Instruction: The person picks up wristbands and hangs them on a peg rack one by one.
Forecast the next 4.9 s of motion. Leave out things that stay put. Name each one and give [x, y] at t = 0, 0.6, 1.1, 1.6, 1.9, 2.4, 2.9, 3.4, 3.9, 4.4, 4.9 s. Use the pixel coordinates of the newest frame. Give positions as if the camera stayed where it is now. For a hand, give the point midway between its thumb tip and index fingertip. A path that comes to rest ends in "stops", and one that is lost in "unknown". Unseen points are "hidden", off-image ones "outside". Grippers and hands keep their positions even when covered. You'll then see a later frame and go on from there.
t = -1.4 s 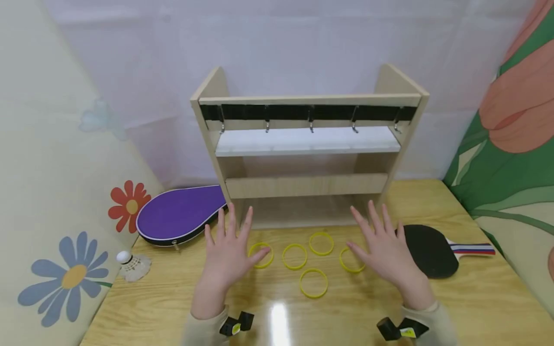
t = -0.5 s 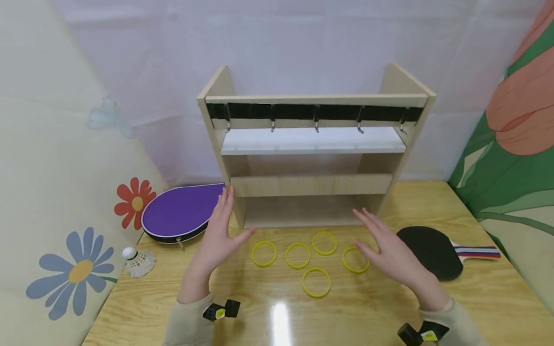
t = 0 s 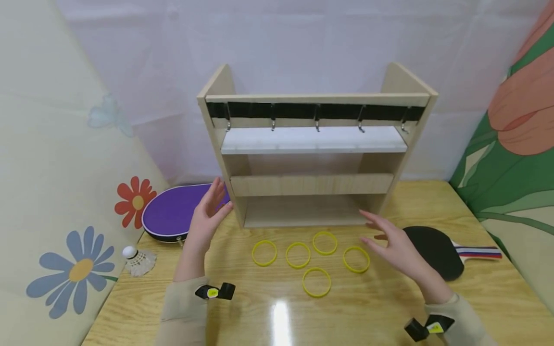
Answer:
yellow wristband: [357, 259] [357, 259] [357, 259] [357, 259] [357, 259] [357, 259] [355, 260] [355, 260] [352, 250] [349, 245] [344, 235]
left hand: [210, 190] [216, 172] stops
right hand: [342, 224] [344, 230] [345, 239] [344, 245] [344, 247] [343, 249] [343, 250] [345, 246] [342, 239] [342, 235] [340, 229]

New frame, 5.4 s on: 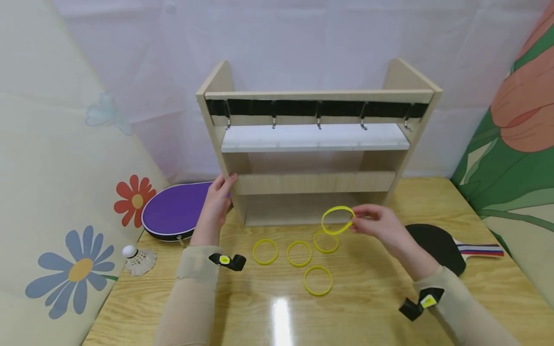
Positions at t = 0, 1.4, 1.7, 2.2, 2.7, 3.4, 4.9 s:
yellow wristband: [338, 220] [296, 172] [281, 166] [261, 148] [238, 139] [236, 141] [232, 142]
right hand: [334, 216] [294, 174] [281, 167] [261, 153] [239, 145] [235, 149] [273, 193]

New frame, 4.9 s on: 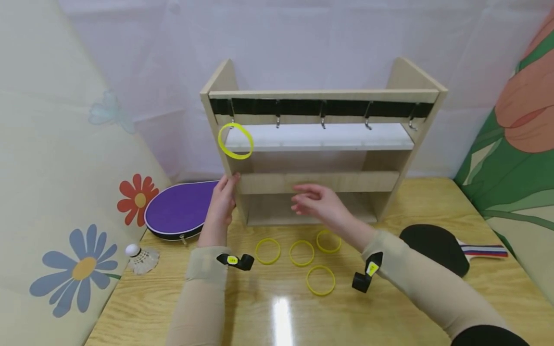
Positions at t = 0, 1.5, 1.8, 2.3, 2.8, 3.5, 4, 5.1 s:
yellow wristband: [329, 241] [329, 241] [329, 241] [329, 241] [329, 240] [333, 239] [330, 228] [318, 197]
right hand: [276, 193] [322, 224] [320, 229] [318, 230] [318, 233] [323, 231] [321, 221] [313, 192]

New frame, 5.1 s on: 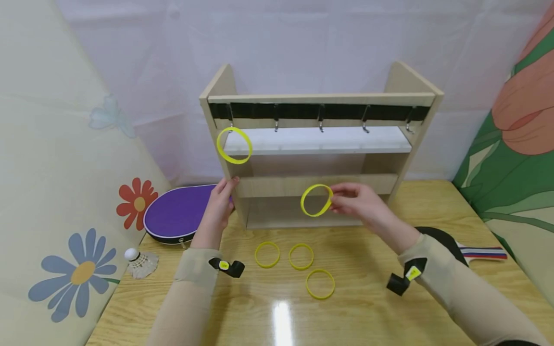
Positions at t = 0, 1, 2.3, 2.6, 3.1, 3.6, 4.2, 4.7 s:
yellow wristband: [317, 200] [292, 150] [280, 142] stops
right hand: [312, 195] [290, 154] [276, 152] [275, 156] [282, 180] [291, 205] [303, 237] [305, 252]

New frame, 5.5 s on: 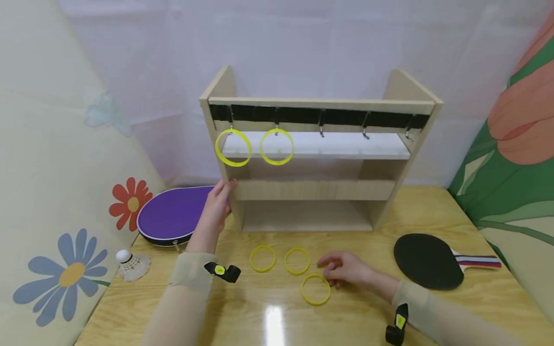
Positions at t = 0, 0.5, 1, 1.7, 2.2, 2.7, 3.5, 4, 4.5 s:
yellow wristband: [316, 289] [316, 289] [316, 290] [322, 273] [325, 257] [327, 242] [336, 200] [337, 176] [328, 156]
right hand: [303, 267] [302, 274] [304, 274] [310, 260] [316, 246] [321, 231] [331, 196] [331, 174] [324, 158]

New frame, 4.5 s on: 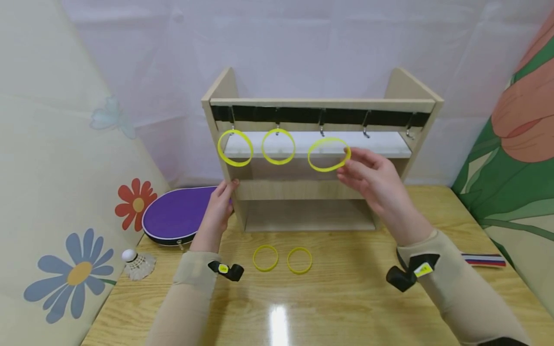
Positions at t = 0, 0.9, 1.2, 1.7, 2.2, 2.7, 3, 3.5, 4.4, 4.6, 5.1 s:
yellow wristband: [329, 155] [324, 144] stops
right hand: [324, 157] [319, 150] [316, 151] [314, 155] [313, 174] [304, 203] [301, 215] [299, 230] [294, 246] [293, 246] [291, 249]

